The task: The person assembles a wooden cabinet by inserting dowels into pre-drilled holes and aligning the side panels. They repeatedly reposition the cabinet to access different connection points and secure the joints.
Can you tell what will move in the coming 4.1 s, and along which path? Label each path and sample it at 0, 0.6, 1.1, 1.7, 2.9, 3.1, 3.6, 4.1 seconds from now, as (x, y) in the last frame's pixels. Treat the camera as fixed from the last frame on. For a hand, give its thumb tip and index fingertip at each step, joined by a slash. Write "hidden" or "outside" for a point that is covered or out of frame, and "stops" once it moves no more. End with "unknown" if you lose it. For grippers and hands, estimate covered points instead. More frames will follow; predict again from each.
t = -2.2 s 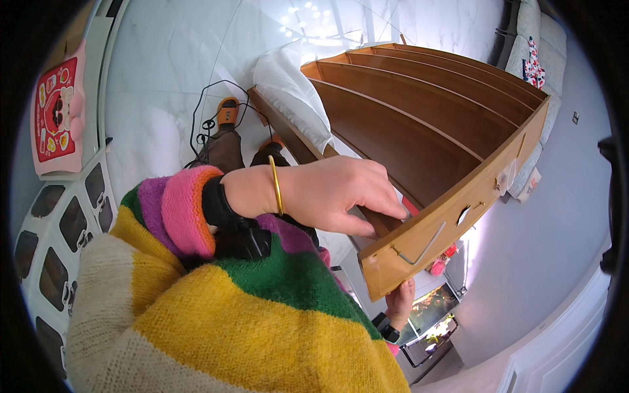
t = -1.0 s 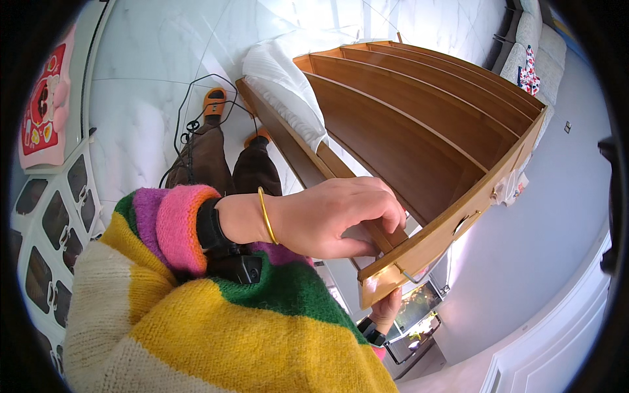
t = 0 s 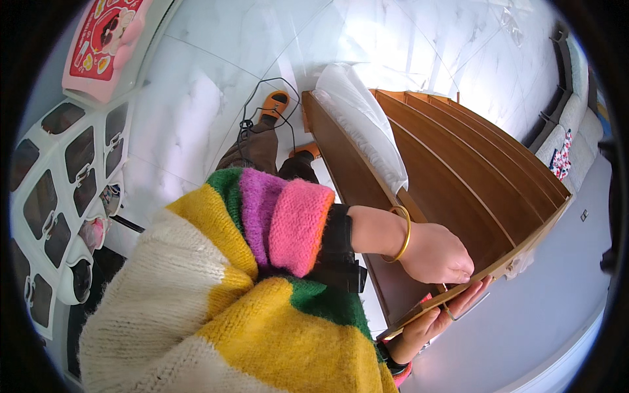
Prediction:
wooden shelf cabinet: (447, 196) (442, 189) (439, 192) (434, 193) (435, 194) (434, 195) (432, 201) (463, 278)
left hand: (466, 282)/(445, 279) (454, 297)/(438, 285) (454, 295)/(439, 284) (455, 294)/(441, 284) (456, 294)/(442, 284) (457, 293)/(443, 283) (460, 293)/(449, 279) (446, 253)/(442, 251)

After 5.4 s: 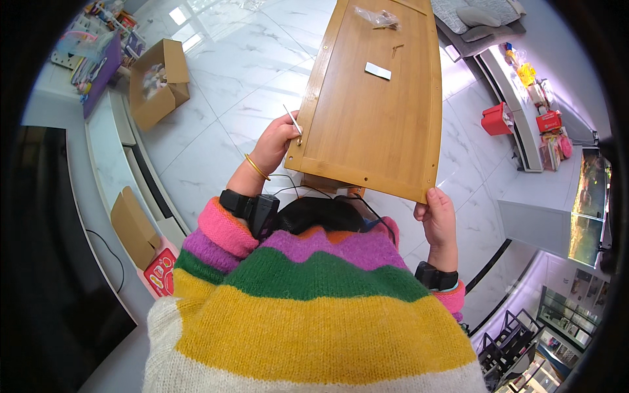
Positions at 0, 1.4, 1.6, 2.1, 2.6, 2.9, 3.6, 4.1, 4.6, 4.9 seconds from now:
wooden shelf cabinet: (374, 98) (377, 61) (376, 68) (375, 89) (375, 88) (373, 87) (363, 86) (370, 90) (369, 80) (366, 81)
left hand: (296, 129)/(316, 116) (290, 138)/(303, 126) (290, 131)/(302, 124) (281, 124)/(297, 115) (282, 125)/(297, 115) (280, 126)/(296, 115) (283, 127)/(301, 122) (282, 126)/(300, 121) (285, 128)/(303, 122) (288, 130)/(305, 127)
right hand: (431, 188)/(417, 194) (402, 196)/(399, 200) (405, 199)/(399, 194) (415, 198)/(404, 195) (420, 188)/(414, 194) (427, 159)/(419, 167) (428, 161)/(424, 170) (427, 161)/(423, 171) (427, 161)/(425, 173) (432, 159)/(422, 169)

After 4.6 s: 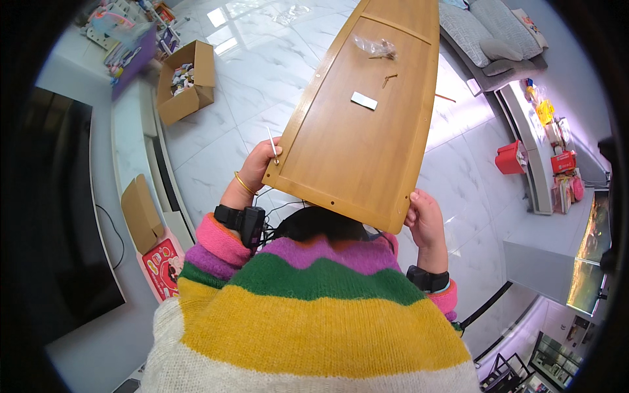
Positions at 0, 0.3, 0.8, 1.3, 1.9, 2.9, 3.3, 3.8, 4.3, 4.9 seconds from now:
wooden shelf cabinet: (362, 108) (359, 109) (355, 122) (350, 130) (366, 134) (360, 131) (354, 150) (354, 154) (370, 141) (371, 107)
left hand: (278, 146)/(298, 142) (281, 148)/(299, 147) (285, 141)/(296, 146) (287, 125)/(293, 126) (311, 127)/(319, 135) (332, 145)/(339, 156) (329, 143)/(329, 157) (324, 140)/(334, 149) (322, 117)/(337, 135) (299, 162)/(317, 145)
right hand: (413, 192)/(410, 204) (418, 190)/(407, 199) (424, 188)/(415, 200) (417, 177)/(408, 171) (427, 188)/(416, 186) (442, 208)/(429, 210) (444, 209)/(430, 210) (443, 208)/(429, 208) (445, 211)/(430, 210) (454, 228)/(438, 228)

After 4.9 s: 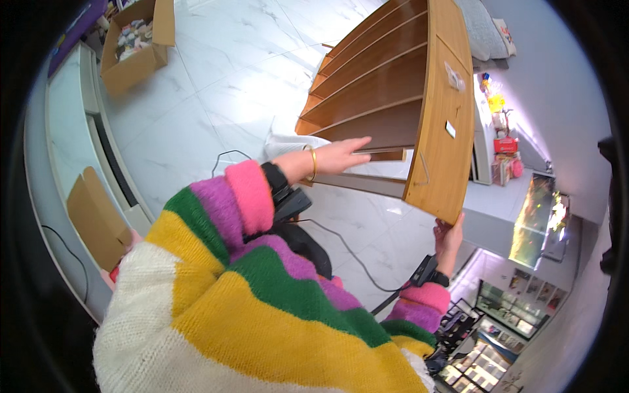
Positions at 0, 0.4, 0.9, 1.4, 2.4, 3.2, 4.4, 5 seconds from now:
wooden shelf cabinet: (398, 103) (399, 109) (412, 130) (420, 126) (379, 121) (367, 118) (367, 111) (409, 150)
narrow wooden slat: (378, 156) (378, 156) (351, 170) (355, 166) (378, 181) (388, 179) (378, 177) hidden
left hand: (367, 160)/(368, 140) (327, 201)/(345, 176) (401, 175)/(415, 176) (411, 184)/(416, 197) (433, 221)/(433, 198) (447, 215)/(444, 200) (439, 205)/(433, 196) (410, 189)/(408, 181)
right hand: (463, 213)/(448, 211) (469, 223)/(457, 218) (473, 231)/(461, 228) (478, 245)/(462, 244) (477, 236)/(466, 233) (471, 220)/(464, 219) (472, 218)/(464, 214) (460, 213)/(451, 207)

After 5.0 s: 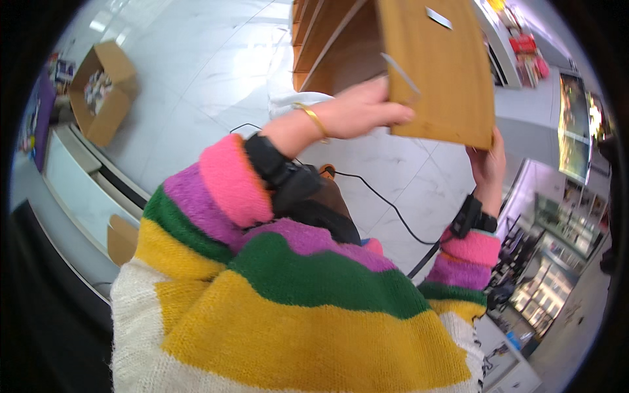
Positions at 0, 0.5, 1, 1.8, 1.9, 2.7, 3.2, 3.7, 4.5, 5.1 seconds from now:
wooden shelf cabinet: (403, 64) (416, 46) (421, 46) (415, 84) (416, 83) (415, 73) (417, 46) (419, 39) (419, 44) (419, 50)
left hand: (413, 114)/(411, 103) (334, 97)/(339, 83) (328, 90)/(333, 75) (345, 68)/(350, 54) (343, 68)/(350, 55) (346, 73)/(353, 53) (358, 80)/(356, 58) (360, 82)/(353, 52) (356, 80)/(355, 65) (359, 76)/(358, 56)
right hand: (496, 128)/(483, 121) (473, 123)/(453, 111) (465, 122)/(455, 104) (475, 113)/(465, 98) (476, 113)/(465, 98) (474, 113)/(462, 99) stops

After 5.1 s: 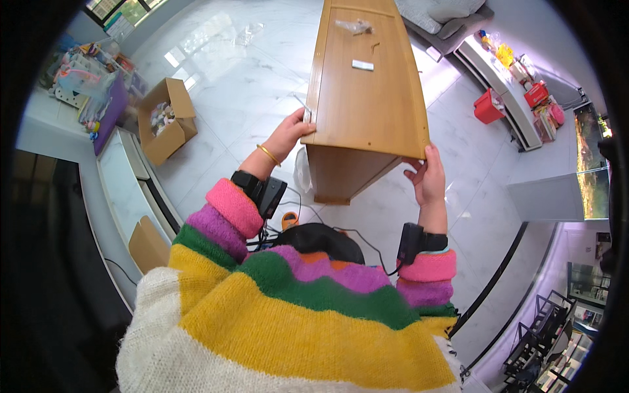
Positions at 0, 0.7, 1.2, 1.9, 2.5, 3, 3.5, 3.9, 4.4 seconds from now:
wooden shelf cabinet: (364, 98) (365, 98) (362, 94) (368, 91) (366, 94) (367, 94) (362, 110) (356, 115) (357, 122)
left hand: (314, 124)/(322, 112) (318, 124)/(328, 115) (305, 144)/(321, 117) (324, 138)/(329, 119) (324, 138)/(330, 118) (324, 136)/(329, 120) (302, 128)/(307, 112) (299, 110)/(304, 100) (332, 116)/(334, 113)
right hand: (429, 145)/(419, 138) (434, 147)/(424, 139) (438, 147)/(427, 140) (434, 148)/(424, 140) (436, 147)/(424, 141) (436, 147)/(424, 141) (433, 149)/(422, 140) (397, 286)/(394, 277) (283, 322)/(286, 316)

